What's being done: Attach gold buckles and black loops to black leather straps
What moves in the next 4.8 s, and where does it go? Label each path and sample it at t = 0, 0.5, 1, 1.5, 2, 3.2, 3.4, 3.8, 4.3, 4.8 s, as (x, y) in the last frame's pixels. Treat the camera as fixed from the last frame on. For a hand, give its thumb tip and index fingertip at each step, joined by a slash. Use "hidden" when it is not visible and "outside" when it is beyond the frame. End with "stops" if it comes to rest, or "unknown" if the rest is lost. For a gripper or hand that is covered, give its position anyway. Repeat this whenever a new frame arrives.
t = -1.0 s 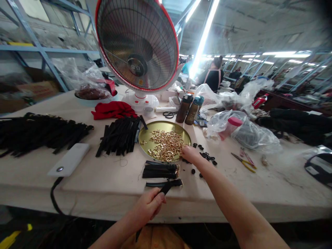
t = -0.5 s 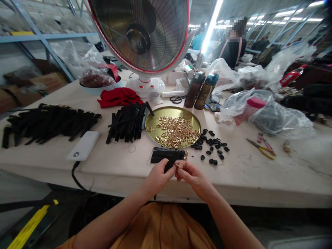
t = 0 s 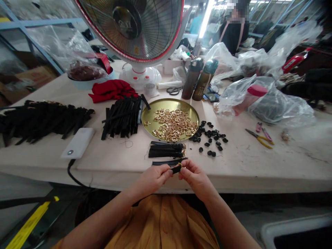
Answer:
black leather strap: (173, 170) (173, 174) (173, 177) (176, 177) (177, 178) (177, 178) (177, 179) (179, 182) (177, 178) (179, 174)
gold buckle: (179, 167) (171, 175) (172, 178) (171, 178) (171, 181) (173, 186) (173, 187) (173, 184) (174, 176) (174, 174)
left hand: (172, 172)/(171, 180) (170, 178)/(172, 185) (170, 184)/(171, 187) (173, 180)/(170, 189) (174, 183)/(169, 191) (173, 183)/(169, 192) (173, 184)/(169, 192) (174, 187)/(171, 194) (177, 181)/(175, 180) (180, 176)/(180, 181)
right hand: (181, 169)/(182, 167) (175, 176)/(176, 174) (176, 177)/(177, 176) (176, 178)/(175, 180) (176, 180)/(177, 184) (177, 182)/(177, 184) (176, 184)/(176, 185) (176, 185)/(177, 187) (180, 181)/(177, 183) (209, 142)/(207, 142)

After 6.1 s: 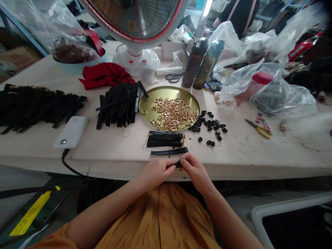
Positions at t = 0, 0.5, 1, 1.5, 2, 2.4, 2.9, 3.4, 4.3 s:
black leather strap: (174, 165) (175, 167) (168, 177) (166, 183) (166, 179) (168, 182) (169, 185) (167, 193) (164, 197)
gold buckle: hidden (172, 168) (175, 177) (174, 182) (176, 174) (180, 175) (182, 181) (178, 191) (179, 191)
black loop: (179, 164) (176, 168) (175, 180) (172, 182) (172, 178) (172, 180) (172, 185) (170, 193) (169, 195)
left hand: (176, 167)/(176, 173) (172, 169)/(175, 164) (171, 179)/(169, 177) (170, 184)/(169, 184) (167, 183)/(166, 185) (168, 186)/(165, 189) (169, 191)/(167, 194) (172, 194)/(168, 200) (169, 194)/(170, 198)
right hand: (180, 161)/(180, 161) (180, 165)/(176, 167) (176, 177)/(171, 180) (175, 177)/(174, 182) (175, 171)/(179, 178) (172, 175)/(175, 175) (173, 180)/(177, 182) (172, 191)/(171, 190) (173, 191)/(171, 186)

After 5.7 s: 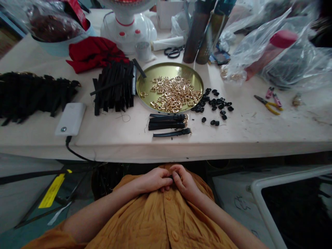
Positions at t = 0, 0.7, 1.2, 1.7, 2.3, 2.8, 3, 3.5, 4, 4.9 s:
black leather strap: (170, 178) (170, 120) (165, 115) stops
black loop: (172, 177) (177, 118) hidden hidden hidden hidden hidden hidden hidden hidden
black leather strap: hidden hidden (101, 85) (165, 141) (172, 158) (176, 138) (175, 135) (173, 144) (175, 149) (161, 139)
black loop: hidden hidden hidden hidden (208, 107) (191, 126) (187, 128) (180, 140) (176, 149) hidden
left hand: (173, 182)/(172, 186) (175, 126)/(173, 121) (115, 80)/(113, 79) (176, 127)/(181, 124) (182, 143)/(189, 134) (180, 138)/(183, 141) (176, 138)/(179, 141) (177, 143)/(176, 148) (178, 150)/(180, 149) (170, 129)/(170, 139)
right hand: (174, 174)/(171, 171) (183, 122)/(183, 118) (177, 128)/(181, 115) (201, 118)/(200, 112) (207, 110)/(205, 105) (194, 124)/(193, 127) (191, 127)/(190, 128) (182, 142)/(181, 137) (185, 145)/(183, 143) (188, 103)/(188, 105)

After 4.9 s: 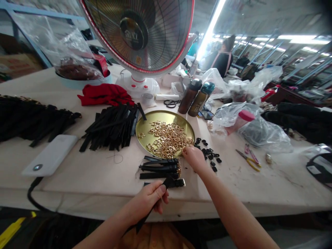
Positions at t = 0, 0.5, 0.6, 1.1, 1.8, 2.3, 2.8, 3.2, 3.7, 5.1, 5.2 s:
black leather strap: (157, 197) (152, 199) (154, 204) (159, 221) (164, 199) (162, 200) (169, 201) (170, 207) (167, 205) (178, 208) (181, 204)
gold buckle: (183, 150) (173, 178) (172, 191) (176, 200) (175, 201) (174, 206) (181, 199) (175, 202) (173, 202) (171, 204) (176, 200)
left hand: (168, 186)/(167, 197) (167, 184)/(165, 189) (170, 188)/(166, 194) (175, 200)/(172, 206) (170, 204)/(168, 207) (171, 204)/(168, 207) (169, 205)/(169, 211) (170, 210)/(170, 215) (170, 208)/(169, 215) (180, 212)/(171, 211) (182, 210)/(178, 201)
right hand: (185, 151)/(184, 153) (177, 176)/(178, 180) (175, 190)/(175, 194) (179, 200)/(176, 202) (171, 207)/(174, 206) (173, 221)/(171, 198) (183, 200)/(182, 195) (178, 202)/(176, 199) (177, 200)/(177, 200) (183, 213)/(178, 217) (189, 208)/(182, 214)

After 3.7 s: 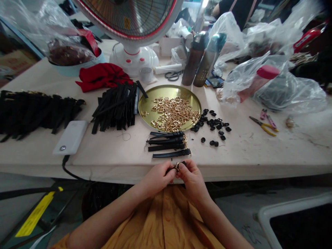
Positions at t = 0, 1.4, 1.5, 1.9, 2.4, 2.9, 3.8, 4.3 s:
black leather strap: (173, 169) (181, 170) (185, 167) (180, 161) (181, 148) (177, 159) (176, 162) (177, 167)
black loop: hidden hidden hidden (220, 129) (190, 150) (184, 159) (184, 160) (182, 164)
left hand: (175, 171)/(175, 176) (183, 173)/(176, 173) (186, 171)/(182, 165) (184, 163)/(183, 166) (185, 152)/(183, 158) (179, 162)/(178, 166) (178, 165)/(179, 168) (179, 170)/(179, 173)
right hand: (181, 165)/(182, 165) (186, 173)/(181, 176) (192, 169)/(185, 174) (221, 130)/(220, 130) (194, 146)/(189, 148) (188, 156)/(181, 156) (188, 161)/(188, 159) (186, 163)/(186, 161)

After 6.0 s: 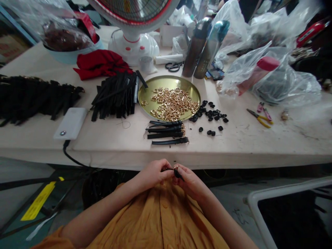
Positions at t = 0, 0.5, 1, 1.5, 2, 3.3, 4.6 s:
black leather strap: (170, 170) (169, 174) (168, 175) (169, 179) (157, 193) (167, 193) (166, 188)
gold buckle: (176, 167) (177, 169) (176, 170) (181, 174) (181, 178) (179, 189) hidden
black loop: (177, 174) (175, 174) (174, 176) (173, 178) (172, 184) (170, 193) (168, 188)
left hand: (174, 172)/(172, 173) (172, 178)/(175, 180) (171, 180)/(174, 179) (173, 178)/(172, 184) (171, 184)/(172, 185) (171, 196)/(170, 193) (168, 191)/(165, 197)
right hand: (177, 168)/(176, 173) (177, 168)/(176, 173) (175, 168)/(180, 172) (174, 178)/(175, 175) (174, 182)/(175, 180) (173, 192)/(174, 193) (171, 185)/(167, 184)

